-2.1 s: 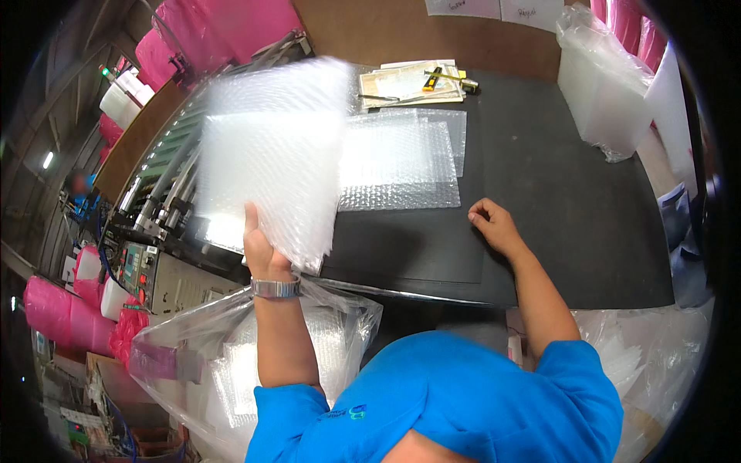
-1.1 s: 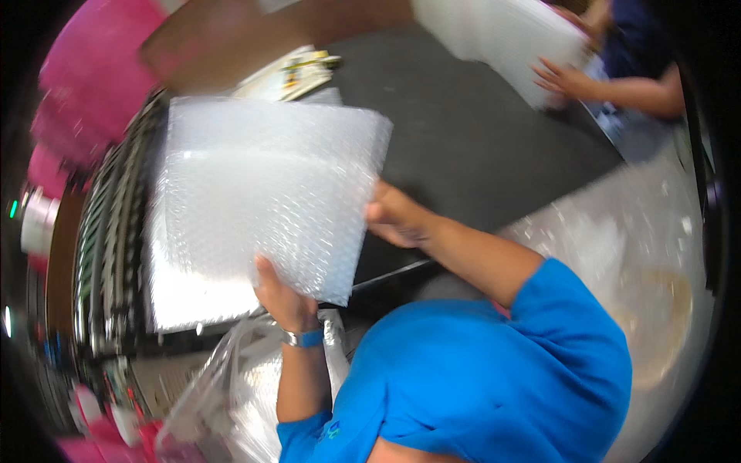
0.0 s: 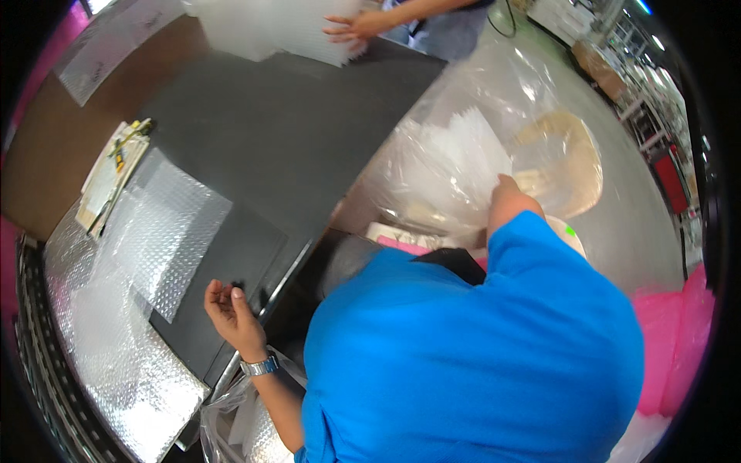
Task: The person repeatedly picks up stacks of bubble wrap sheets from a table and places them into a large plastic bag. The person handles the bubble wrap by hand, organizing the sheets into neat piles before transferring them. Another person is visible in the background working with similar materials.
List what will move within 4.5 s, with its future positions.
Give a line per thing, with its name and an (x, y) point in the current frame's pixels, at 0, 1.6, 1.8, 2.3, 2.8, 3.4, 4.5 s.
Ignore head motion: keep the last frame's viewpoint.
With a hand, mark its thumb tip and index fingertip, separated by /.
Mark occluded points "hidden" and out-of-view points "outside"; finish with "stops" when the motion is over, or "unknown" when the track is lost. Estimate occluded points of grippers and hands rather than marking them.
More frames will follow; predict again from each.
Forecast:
stack of bubble wrap sheets: (166, 235) (157, 248) (173, 233) (212, 221) (236, 217) (232, 220) (171, 224)
bubble wrap sheet: hidden (72, 342) (72, 342) (72, 342) (171, 349) (198, 248) hidden
left hand: (234, 292)/(215, 281) (168, 295)/(159, 303) (187, 273)/(184, 271) (205, 267)/(180, 277) (224, 339)/(187, 321) (245, 220)/(240, 218) (180, 315)/(139, 307)
right hand: (511, 177)/(512, 180) (147, 215)/(146, 173) (164, 191)/(168, 146) (211, 170)/(205, 134) (237, 165)/(229, 134) (228, 156)/(230, 136) (227, 183)/(191, 140)

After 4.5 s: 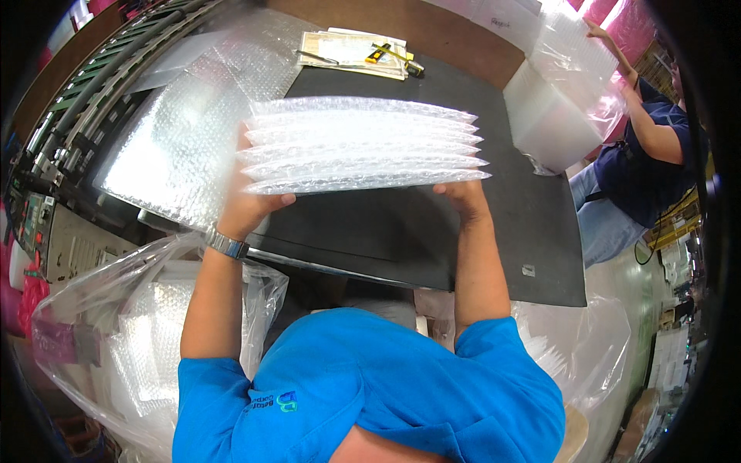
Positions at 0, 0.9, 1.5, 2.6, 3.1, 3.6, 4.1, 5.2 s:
stack of bubble wrap sheets: (362, 145) (326, 123) (210, 93) (191, 117) (205, 154) (233, 147) (237, 154) (250, 177)
left hand: (297, 194)/(278, 143) (283, 192)/(264, 161) (205, 168)/(162, 165) (187, 202)/(140, 201) (206, 223)/(160, 210) (217, 219)/(174, 206) (234, 224)/(188, 197) (226, 214)/(219, 202)
right hand: (428, 190)/(442, 133) (438, 142)/(492, 73) (350, 189)/(353, 159) (290, 46)/(284, 37) (246, 118)/(238, 105) outside (258, 107)/(232, 90) (266, 240)/(271, 169)

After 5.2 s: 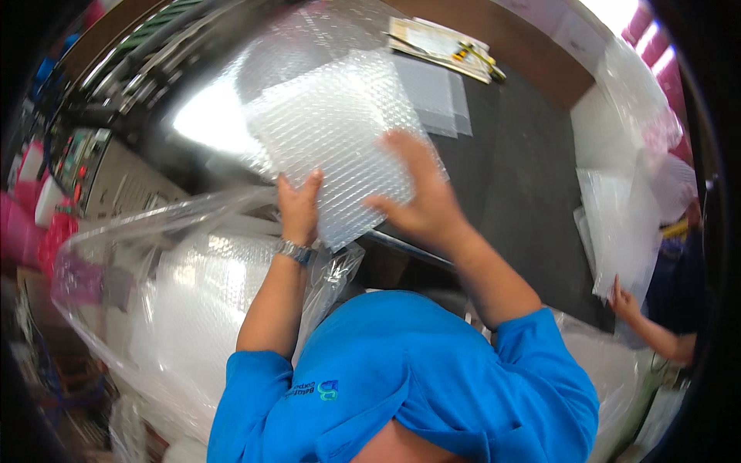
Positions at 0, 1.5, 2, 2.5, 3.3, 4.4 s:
stack of bubble wrap sheets: (431, 95) (431, 95) (431, 95) (431, 95) (402, 96) (409, 100)
right hand: (372, 208)/(394, 140) (553, 325)/(551, 318) (518, 273)/(511, 255) (521, 169)/(525, 159) (443, 90)/(458, 102) (445, 115)/(446, 114)

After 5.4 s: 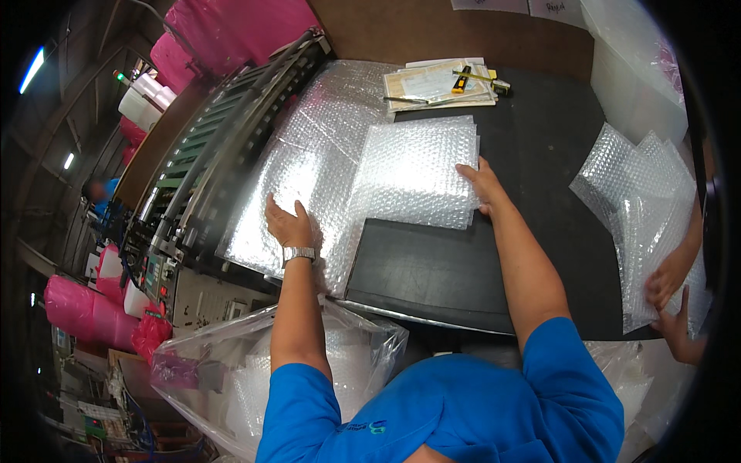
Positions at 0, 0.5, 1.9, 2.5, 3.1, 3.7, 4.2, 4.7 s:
left hand: (297, 204)/(270, 194) (293, 205)/(261, 199) (372, 229)/(363, 202) (305, 201)/(286, 188) (300, 202)/(282, 191) (297, 204)/(281, 193) (292, 203)/(273, 193) (326, 205)/(304, 179)

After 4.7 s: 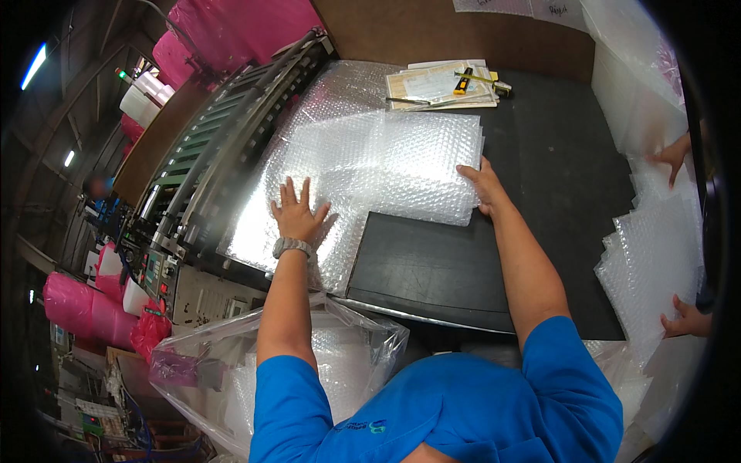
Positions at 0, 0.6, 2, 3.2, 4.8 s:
stack of bubble wrap sheets: (419, 167) (417, 169) (440, 211) (229, 162) (320, 217)
left hand: (327, 204)/(306, 178) (412, 237)/(390, 199) (407, 262)/(378, 232) (254, 225)/(214, 231) (317, 260)/(301, 249)
right hand: (457, 168)/(469, 156) (457, 180)/(474, 146) (497, 217)/(511, 148) (471, 246)/(469, 216) unknown

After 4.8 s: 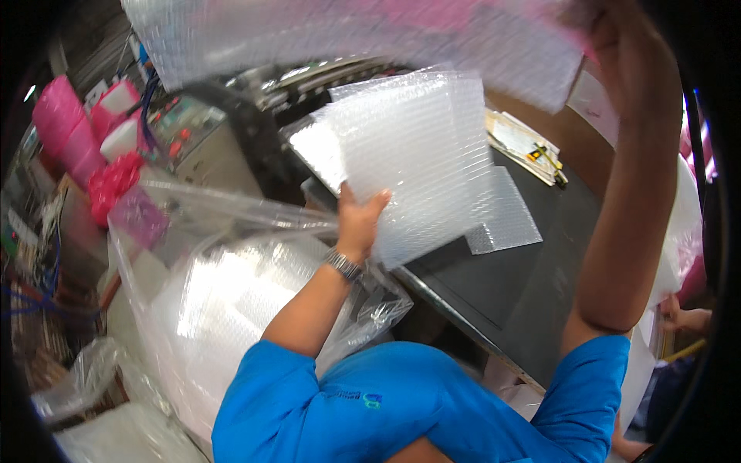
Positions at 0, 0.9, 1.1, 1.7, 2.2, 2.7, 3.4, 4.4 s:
stack of bubble wrap sheets: (411, 162) (414, 149) (423, 108) (454, 105) (531, 257) (590, 454) outside hidden
bubble wrap sheet: (504, 212) (504, 212) (504, 212) (504, 212) (504, 212) (504, 212) (504, 212) (480, 211)
left hand: (386, 193)/(370, 177) (367, 174)/(392, 176) (380, 137)/(401, 134) (408, 139)/(427, 136) (456, 297)/(460, 283) (461, 282)/(464, 265) (463, 286)/(466, 269) (462, 276)/(462, 263)

